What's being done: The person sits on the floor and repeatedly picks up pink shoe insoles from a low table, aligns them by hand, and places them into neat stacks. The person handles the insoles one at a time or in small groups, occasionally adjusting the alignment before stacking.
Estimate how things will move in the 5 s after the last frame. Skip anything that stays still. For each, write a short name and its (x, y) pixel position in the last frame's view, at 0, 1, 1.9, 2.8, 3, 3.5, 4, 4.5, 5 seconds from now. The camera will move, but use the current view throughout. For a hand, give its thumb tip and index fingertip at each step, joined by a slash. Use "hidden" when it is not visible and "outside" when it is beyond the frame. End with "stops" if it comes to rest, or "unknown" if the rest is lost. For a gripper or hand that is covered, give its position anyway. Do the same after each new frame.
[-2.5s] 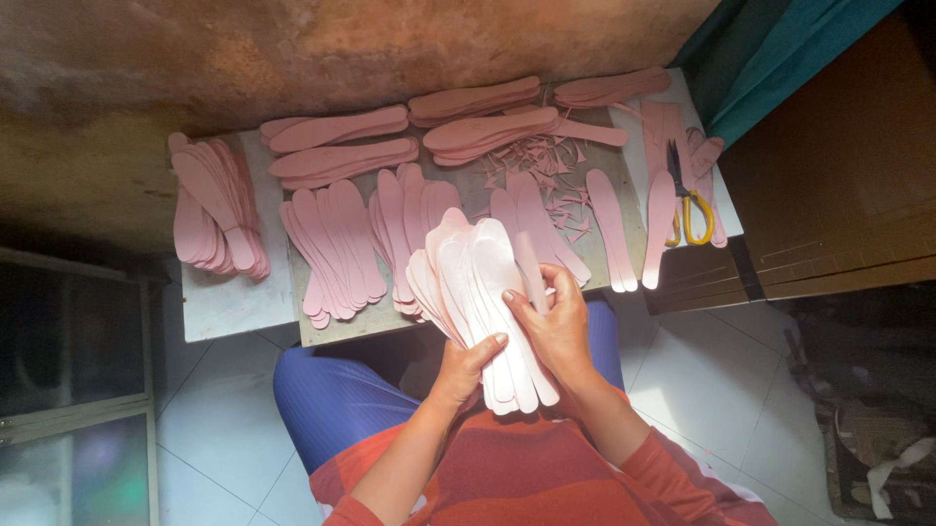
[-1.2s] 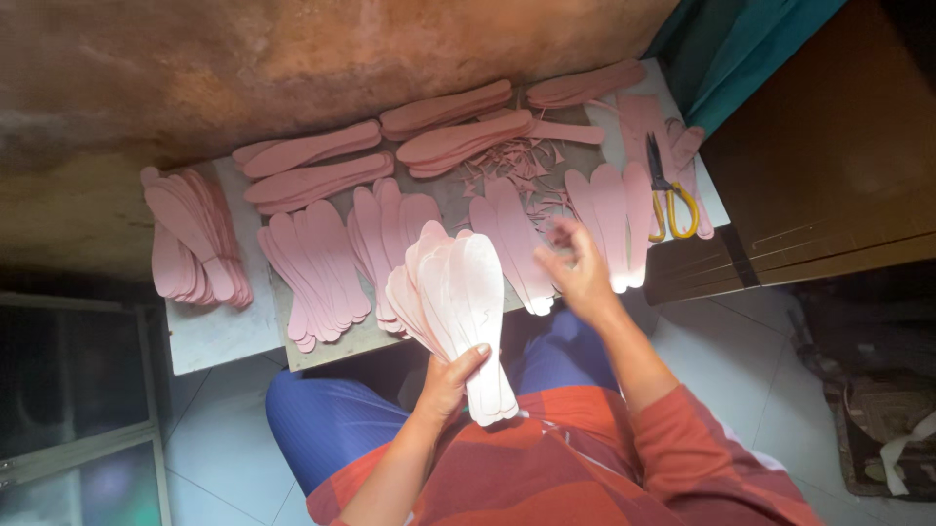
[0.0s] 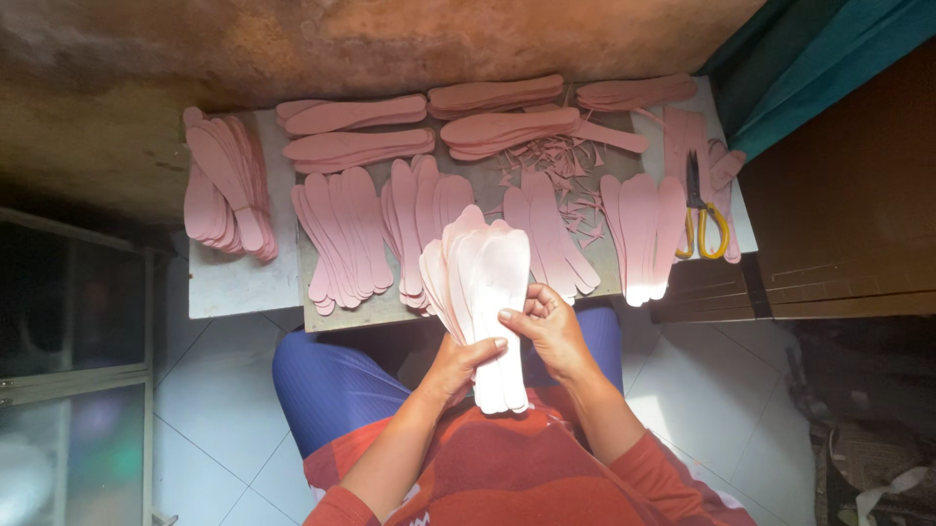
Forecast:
fanned bunch of pink insoles: (483, 302) (471, 299) (457, 300) (469, 303) (472, 297) (464, 296) (455, 292) stops
pink insole: hidden hidden (487, 305) (634, 242) (643, 231) (643, 231) (643, 231) (643, 231) hidden
small bunch of pink insoles: hidden hidden hidden hidden hidden (524, 303) (496, 300) (526, 309) (564, 252)
left hand: (498, 341)/(500, 308) (483, 329)/(479, 301) (480, 337)/(483, 311) (489, 342)/(494, 320) (500, 337)/(499, 311) (480, 329)/(486, 308) (480, 324)/(480, 301) (488, 331)/(485, 303) (469, 317)/(480, 309)
right hand: (504, 313)/(510, 293) (496, 317)/(498, 298) (482, 316)/(490, 290) (631, 233)/(655, 212) (610, 241)/(651, 210) (524, 303)/(520, 288) (501, 305)/(508, 274) (515, 307)/(516, 294) (566, 249)/(572, 237)

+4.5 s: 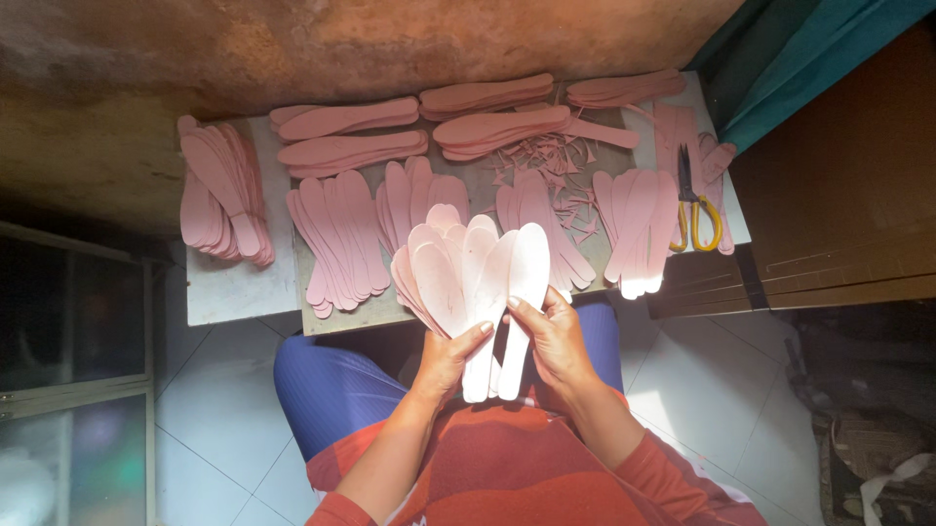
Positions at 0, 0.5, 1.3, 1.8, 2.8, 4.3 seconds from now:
fanned bunch of pink insoles: (456, 292) (451, 294) (433, 286) (463, 295) (454, 296) (451, 305)
small bunch of pink insoles: (524, 304) (559, 247) (545, 243) hidden hidden hidden
small bunch of pink insoles: hidden hidden (497, 312) (543, 294) (644, 230) (644, 230)
left hand: (487, 327)/(483, 300) (467, 314)/(479, 306) (477, 317)/(475, 300) (484, 323)/(496, 333) (470, 320)/(481, 306) (471, 325)/(476, 307)
right hand: (513, 303)/(513, 290) (562, 244)/(567, 233) (510, 314)/(509, 308) (547, 285)/(541, 284) (533, 296)/(526, 292) (511, 295)/(507, 292)

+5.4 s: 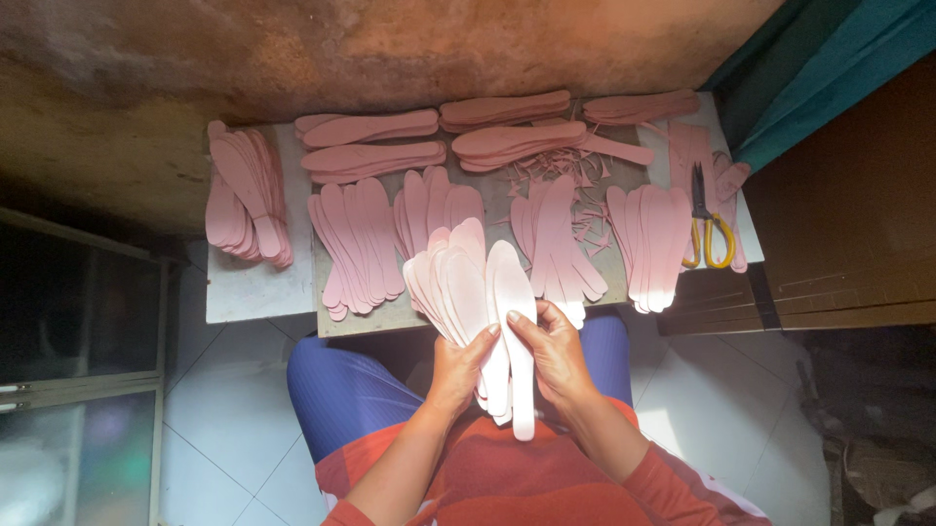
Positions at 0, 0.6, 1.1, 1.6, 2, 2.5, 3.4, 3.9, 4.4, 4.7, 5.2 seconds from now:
fanned bunch of pink insoles: (458, 304) (469, 312) (459, 309) (458, 319) (486, 320) (483, 323) (467, 317) (452, 315) (465, 309) (472, 314) (478, 321)
small bunch of pink insoles: (516, 333) (525, 348) (561, 321) (560, 397) (681, 249) (661, 246) stops
pink insole: hidden hidden hidden hidden hidden hidden (533, 347) (554, 307) (554, 232) stops
small bunch of pink insoles: hidden hidden hidden hidden hidden hidden hidden hidden (521, 331) (519, 337) (597, 297)
left hand: (495, 330)/(493, 312) (497, 336)/(498, 319) (476, 322)/(486, 321) (472, 328)/(484, 333) (510, 342)/(506, 336) (488, 335)/(499, 335) (478, 337)/(491, 324) (477, 336)/(473, 321) (472, 325)/(490, 323) (497, 337)/(497, 321) (486, 332)/(498, 330)
right hand: (513, 314)/(518, 308) (519, 321)/(523, 303) (563, 300)/(558, 285) (547, 395)/(553, 365) (648, 270)/(686, 228) (518, 332)/(513, 328) (530, 315)/(520, 313) (549, 277)/(547, 273) (516, 309)/(517, 297) (516, 318)/(523, 299) (595, 272)/(593, 263)

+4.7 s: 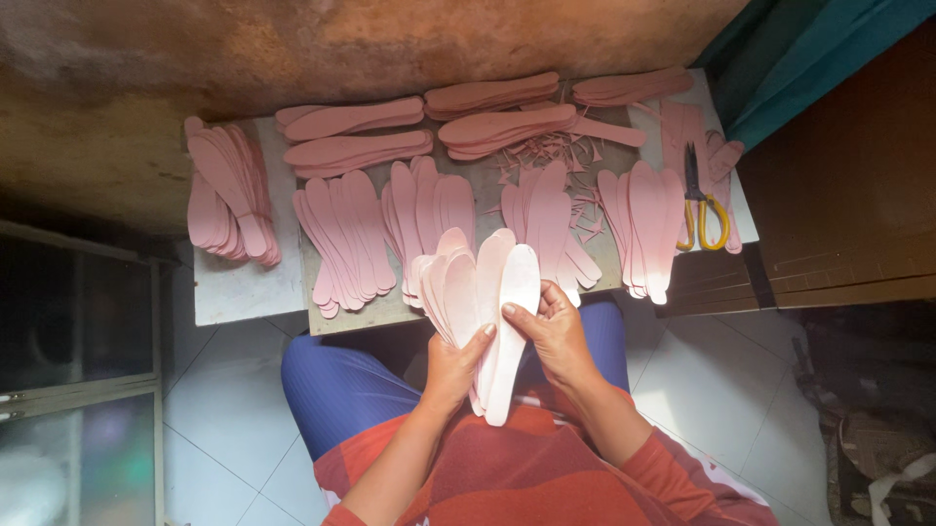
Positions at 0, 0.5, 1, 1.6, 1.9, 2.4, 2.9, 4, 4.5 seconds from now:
fanned bunch of pink insoles: (464, 307) (470, 314) (471, 306) (470, 317) (464, 320) (476, 325) (468, 322) stops
small bunch of pink insoles: (512, 329) (589, 284) (637, 223) stops
small bunch of pink insoles: hidden hidden (516, 327) (513, 343) (518, 329) (544, 236) (544, 236) hidden hidden
pink insole: hidden hidden hidden hidden hidden hidden (522, 321) (549, 241) hidden
small bunch of pink insoles: hidden hidden hidden hidden hidden hidden hidden (507, 342) (559, 248)
right hand: (508, 309)/(515, 290) (587, 260)/(585, 251) (526, 304)/(527, 281) (507, 325)/(505, 310) (517, 306)/(509, 299) (552, 240)/(572, 207) (526, 285)/(527, 279) (504, 317)/(498, 310) (570, 237)/(568, 230)

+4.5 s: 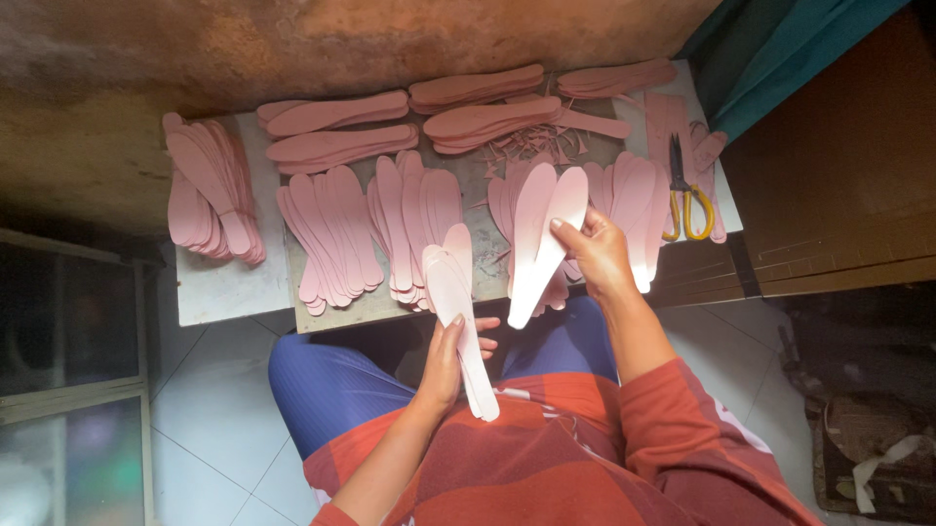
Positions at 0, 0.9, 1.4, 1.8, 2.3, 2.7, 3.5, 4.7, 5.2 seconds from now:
fanned bunch of pink insoles: (456, 310) (444, 295) (450, 299) (452, 294) (462, 296) (465, 299) (459, 300) (477, 317) (535, 226)
stack of pink insoles: (519, 222) (519, 222) (519, 222) (519, 222) (519, 222) (519, 222) (519, 222) (519, 222) (553, 221)
small bunch of pink insoles: (544, 240) (530, 225) hidden hidden hidden hidden hidden hidden hidden
small bunch of pink insoles: hidden (492, 322) (513, 322) (518, 322) (506, 322) (517, 325) (515, 320) (646, 212) (641, 221)
left hand: (459, 318)/(475, 306) (471, 316)/(472, 308) (459, 311)/(465, 304) (475, 314)/(471, 302) (478, 316)/(483, 306) (480, 317)/(483, 309) (465, 312)/(478, 299) (474, 316)/(481, 309) (543, 241)/(525, 211)
right hand: (556, 228)/(553, 222) (496, 298)/(492, 291) (507, 291)/(500, 285) (514, 292)/(510, 285) (507, 294)/(502, 287) (505, 298)/(499, 287) (515, 291)/(506, 286) (648, 176)/(654, 168) (582, 223)/(592, 201)

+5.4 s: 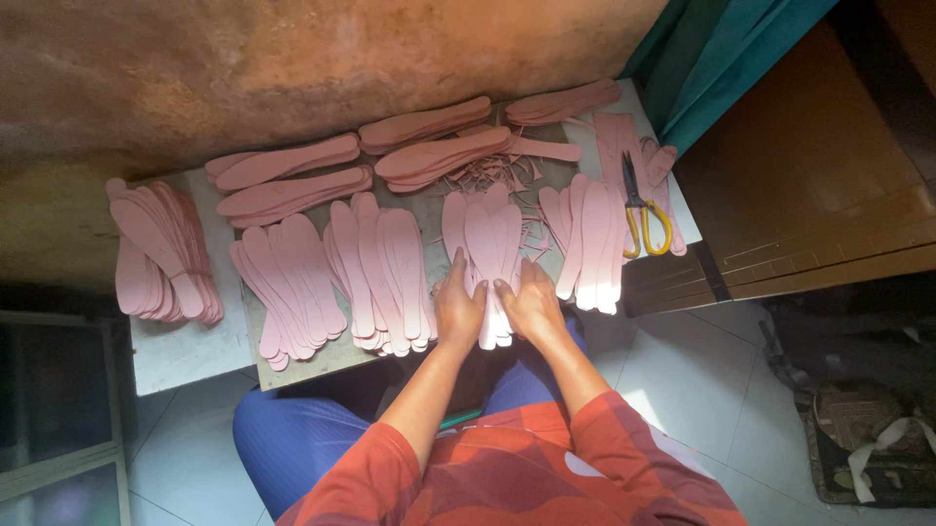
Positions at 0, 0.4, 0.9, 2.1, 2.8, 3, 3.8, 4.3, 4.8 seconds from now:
stack of pink insoles: (487, 260) (484, 264) (482, 262) (430, 336) (459, 439) (452, 415) (439, 376) (450, 368) (437, 356)
left hand: (485, 283)/(456, 244) (478, 289)/(458, 267) (474, 310)/(460, 280) (473, 315)/(447, 295) (497, 432)/(489, 386) (487, 421)/(479, 377) (468, 389)/(462, 364) (476, 397)/(450, 360) (465, 371)/(461, 354)
right hand: (497, 281)/(524, 255) (478, 283)/(505, 264) (488, 294)/(505, 272) (534, 319)/(477, 308) (468, 319)/(442, 311) (478, 293)/(453, 269) (450, 348)/(466, 296) (447, 340)/(460, 313) (450, 345)/(463, 306)

